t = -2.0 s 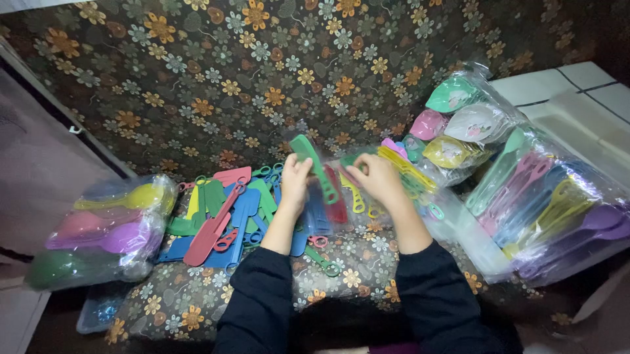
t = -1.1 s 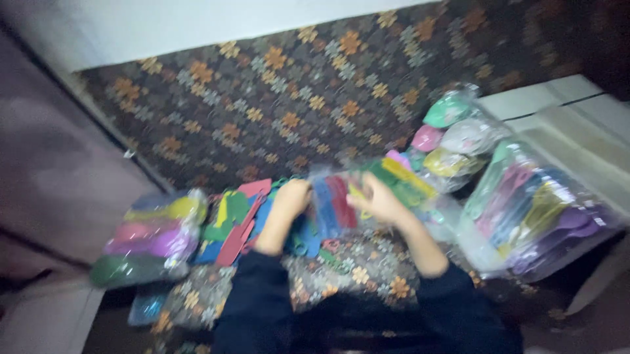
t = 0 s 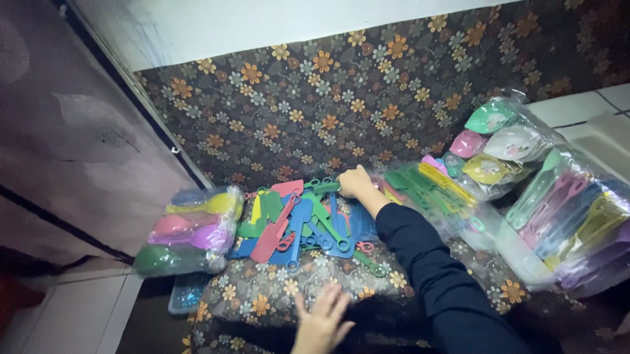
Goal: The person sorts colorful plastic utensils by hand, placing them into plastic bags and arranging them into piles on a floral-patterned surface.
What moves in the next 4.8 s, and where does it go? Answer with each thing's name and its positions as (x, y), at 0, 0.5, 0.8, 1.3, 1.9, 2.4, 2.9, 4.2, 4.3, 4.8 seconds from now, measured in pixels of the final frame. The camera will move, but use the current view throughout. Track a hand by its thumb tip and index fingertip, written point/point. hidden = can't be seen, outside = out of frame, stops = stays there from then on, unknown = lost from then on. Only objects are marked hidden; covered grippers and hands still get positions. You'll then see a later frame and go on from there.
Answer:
green combs in clear sleeves: hidden hidden hidden (333, 174) (368, 175) (393, 196) (375, 197) (382, 185) (380, 180) (375, 172)
left hand: (353, 324)/(348, 294) (373, 300)/(373, 271) (369, 295)/(370, 269) (368, 282)/(364, 263) (378, 169)/(377, 160) (396, 183)/(397, 180) (378, 179)/(377, 179) (385, 173)/(387, 168) (381, 168)/(384, 163) (365, 158)/(375, 147)
right hand: (340, 190)/(341, 187) (348, 185)/(347, 182) (346, 181)/(344, 181) (342, 186)/(342, 165) (404, 173)/(402, 167) (405, 194)/(411, 192) (406, 190)/(413, 190) (399, 164)/(400, 166) (416, 153)/(418, 154) (384, 184)/(386, 183)

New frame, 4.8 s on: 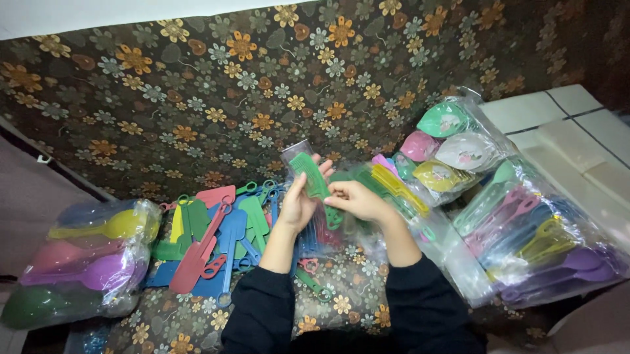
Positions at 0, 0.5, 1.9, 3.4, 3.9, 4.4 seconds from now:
green combs in clear sleeves: (317, 187) (314, 199) (318, 200) (323, 208) (326, 212) (320, 201)
left hand: (305, 173)/(317, 156) (286, 177)/(298, 153) (318, 182)/(300, 159) (306, 173)/(317, 171) (316, 175)/(320, 175) (305, 175)/(278, 151)
right hand: (327, 201)/(330, 200) (322, 213)/(327, 219) (378, 180)/(376, 179) (375, 173)/(373, 171) (319, 203)/(319, 195) (323, 192)/(328, 174)

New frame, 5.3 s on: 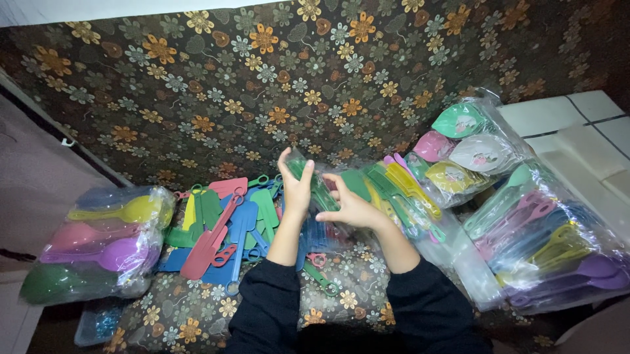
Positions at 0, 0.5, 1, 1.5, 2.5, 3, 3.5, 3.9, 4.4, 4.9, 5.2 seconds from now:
green combs in clear sleeves: (315, 187) (319, 199) (324, 205) (325, 207) (316, 190) (317, 190) (333, 173) (329, 201) (339, 208) (358, 224) (345, 226)
left hand: (312, 162)/(289, 149) (307, 172)/(296, 151) (312, 176)/(308, 156) (315, 168)/(314, 159) (295, 157)/(287, 150) (304, 169)/(293, 152) (325, 178)/(320, 167) (338, 178)/(331, 165) (339, 200)/(339, 186) (357, 215)/(354, 201) (343, 215)/(339, 201)
right hand: (318, 219)/(323, 176) (333, 200)/(337, 190) (379, 186)/(379, 183) (381, 184)/(381, 186) (320, 231)/(324, 172) (325, 205)/(326, 170) (334, 190)/(334, 174) (344, 191)/(334, 186) (364, 208)/(356, 174) (363, 206)/(354, 197) (360, 209)/(354, 196)

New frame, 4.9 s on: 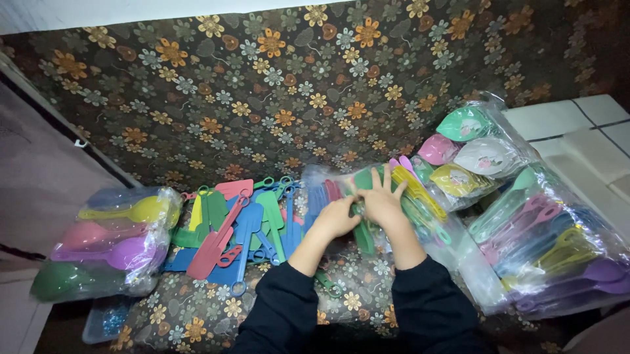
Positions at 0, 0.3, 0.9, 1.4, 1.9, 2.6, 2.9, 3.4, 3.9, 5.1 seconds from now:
green combs in clear sleeves: (360, 226) (348, 228) (341, 229) stops
yellow combs in clear sleeves: (418, 193) (418, 193) (418, 193) (418, 193) (418, 193) (418, 193) (418, 193) (418, 193) (335, 189) (345, 186)
left hand: (360, 217)/(357, 203) (347, 218)/(343, 204) (345, 213)/(347, 207) (351, 220)/(342, 198) (346, 222)/(338, 197) (344, 218)/(337, 195) (345, 217)/(337, 194) (346, 183)/(341, 172) (334, 180)/(340, 175) (342, 180)/(344, 174)
right hand: (367, 208)/(357, 199) (363, 211)/(358, 199) (358, 210)/(353, 190) (357, 210)/(362, 209) (357, 210)/(365, 202) (352, 207)/(362, 194) (355, 199)/(358, 198) (349, 186)/(351, 185) (400, 195)/(405, 181) (350, 181)/(350, 176)

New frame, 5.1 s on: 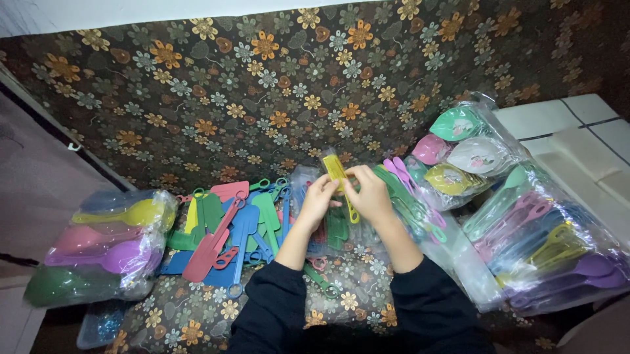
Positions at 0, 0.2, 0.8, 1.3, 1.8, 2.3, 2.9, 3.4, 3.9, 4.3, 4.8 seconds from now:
yellow combs in clear sleeves: (341, 185) (342, 184) (340, 189) (334, 187) (323, 187) (315, 194) (327, 193) (332, 202) (347, 195) (342, 208) (339, 201)
left hand: (337, 180)/(339, 175) (346, 180)/(341, 173) (333, 176)/(338, 173) (329, 176)/(328, 168) (321, 171)/(286, 155) (302, 171)/(283, 161) (315, 178)/(300, 156) (323, 184)/(325, 169) (340, 206)/(351, 201) (355, 245)/(358, 239) (360, 222)/(354, 216)
right hand: (346, 181)/(345, 176) (345, 182)/(347, 175) (344, 179)/(348, 174) (341, 182)/(334, 178) (326, 219)/(322, 178) (343, 193)/(344, 180) (374, 207)/(361, 204) (349, 221)/(360, 195) (364, 207)/(369, 196) (365, 205)/(370, 196) (368, 203)/(370, 195)

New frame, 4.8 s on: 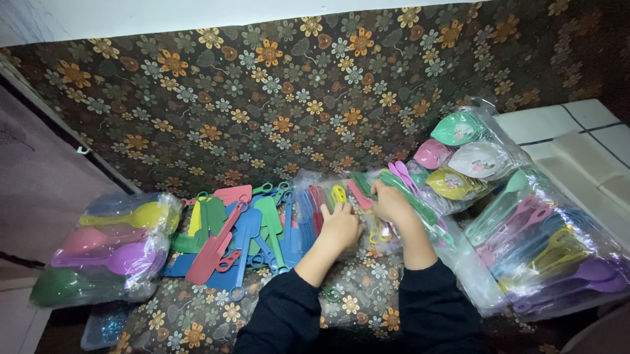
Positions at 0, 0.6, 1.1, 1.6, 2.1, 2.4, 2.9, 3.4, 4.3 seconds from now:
yellow combs in clear sleeves: (341, 205) (350, 230) stops
yellow spatulas in clear sleeves: (374, 228) (376, 207) (380, 204) (353, 194) (331, 176) (318, 185) (297, 179) (306, 188) (319, 225)
left hand: (361, 226)/(356, 221) (382, 228)/(376, 222) (395, 206)/(362, 184) (356, 201)/(324, 168) (326, 184)/(319, 170) (334, 185)/(271, 164) (262, 173)/(254, 182) (274, 173)/(258, 179) (322, 216)/(324, 208)
right hand: (370, 208)/(372, 199) (367, 204)/(376, 194) (387, 194)/(388, 187) (386, 198)/(387, 189) (312, 220)/(331, 182) (340, 218)/(339, 198) (370, 194)/(405, 155) (334, 217)/(336, 166) (349, 213)/(324, 203)

